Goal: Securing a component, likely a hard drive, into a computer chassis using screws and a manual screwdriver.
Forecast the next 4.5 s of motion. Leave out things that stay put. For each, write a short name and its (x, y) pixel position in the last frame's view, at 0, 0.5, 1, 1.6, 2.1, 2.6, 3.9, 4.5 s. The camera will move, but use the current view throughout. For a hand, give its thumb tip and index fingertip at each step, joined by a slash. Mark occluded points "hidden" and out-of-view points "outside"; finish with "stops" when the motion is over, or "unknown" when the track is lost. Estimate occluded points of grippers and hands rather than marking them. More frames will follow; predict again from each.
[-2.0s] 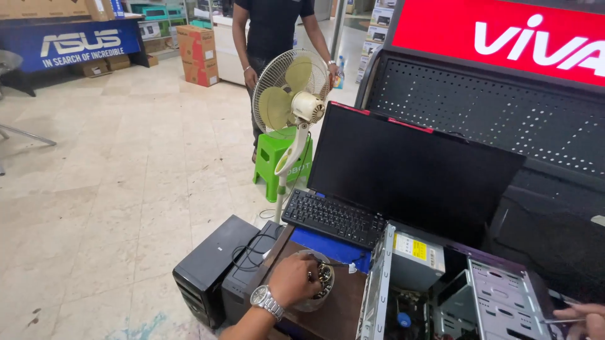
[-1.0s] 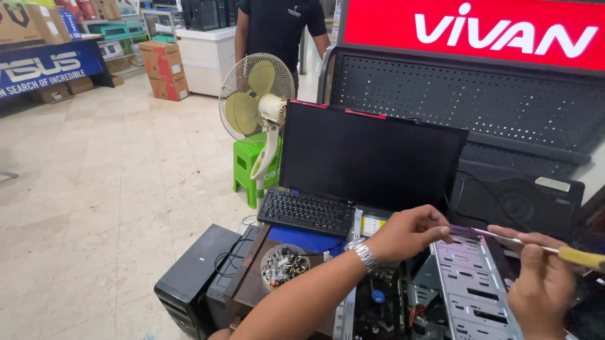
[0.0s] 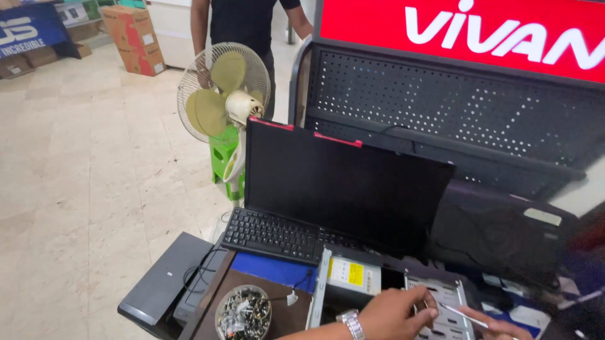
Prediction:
yellow-handled screwdriver: (492, 328) outside outside outside outside outside outside outside
small metal screw: hidden hidden hidden (458, 320) (458, 317) (454, 311) outside outside
left hand: (436, 311)/(433, 312) (441, 317)/(445, 309) (445, 321)/(449, 311) (457, 329)/(457, 323) (451, 318)/(455, 318) (449, 313)/(452, 314) outside outside
right hand: (491, 321)/(459, 311) outside/(495, 330) outside/(526, 339) outside/(502, 338) (522, 338)/(506, 328) (513, 337)/(505, 329) outside outside

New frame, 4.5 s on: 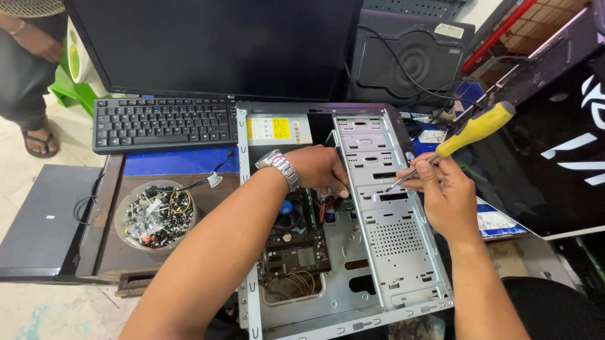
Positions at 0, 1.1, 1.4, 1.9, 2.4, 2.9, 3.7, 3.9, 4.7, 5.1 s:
yellow-handled screwdriver: (441, 152) (432, 166) (427, 159) (427, 157) (432, 155) (414, 154) (429, 156) (425, 155) (422, 162) (421, 159)
left hand: (348, 197)/(351, 188) (349, 197)/(348, 186) (350, 197)/(349, 186) (346, 193)/(344, 182) (344, 194)/(349, 160) (346, 195)/(353, 178) stops
right hand: (423, 162)/(413, 166) (417, 171)/(404, 174) (407, 170)/(408, 166) (398, 171)/(407, 161) (398, 171)/(407, 165) (412, 166)/(403, 165) (402, 167)/(410, 159) (414, 165)/(406, 165) (403, 172)/(408, 168) (414, 165)/(406, 164)

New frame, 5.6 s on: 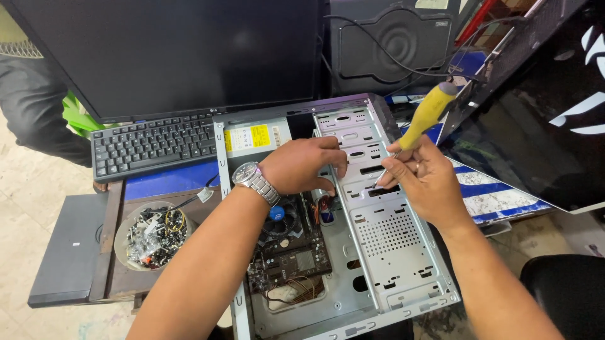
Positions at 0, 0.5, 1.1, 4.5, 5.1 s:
left hand: (333, 195)/(336, 175) (342, 207)/(350, 174) (377, 180)/(374, 178) (165, 244)/(170, 242) (178, 239)/(171, 236)

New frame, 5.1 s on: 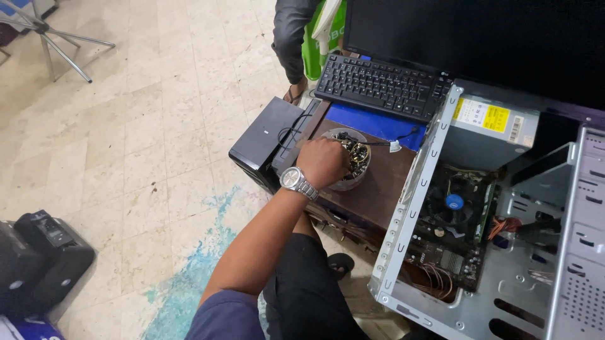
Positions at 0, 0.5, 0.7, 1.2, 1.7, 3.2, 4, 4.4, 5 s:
small metal screw: hidden hidden (368, 146) (495, 163) outside outside outside outside outside
left hand: (346, 170)/(342, 165) (350, 154)/(351, 153) (366, 145)/(360, 145) outside outside outside outside outside outside

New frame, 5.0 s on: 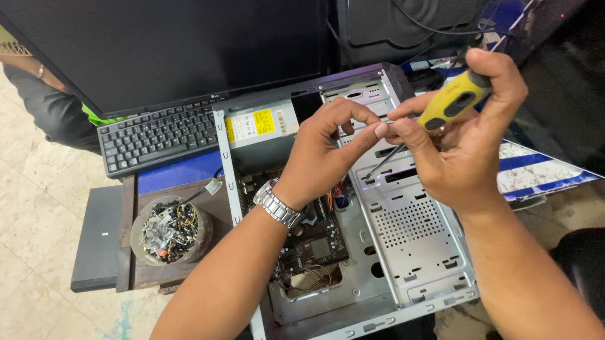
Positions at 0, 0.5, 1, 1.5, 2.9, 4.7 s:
yellow-handled screwdriver: (419, 130) (412, 139) (384, 135) (379, 147) (389, 145) (396, 142)
small metal screw: (366, 177) (372, 181) (379, 187) hidden hidden hidden
left hand: (384, 129)/(381, 131) (395, 165)/(386, 140) (381, 157)/(379, 155) (392, 166)/(392, 143) (385, 157)/(391, 155) (380, 174)/(383, 162)
right hand: (397, 117)/(469, 66) (378, 144)/(441, 78) (378, 80)/(372, 54) (365, 119)/(384, 96) (427, 115)/(429, 83) (427, 93)/(422, 76)

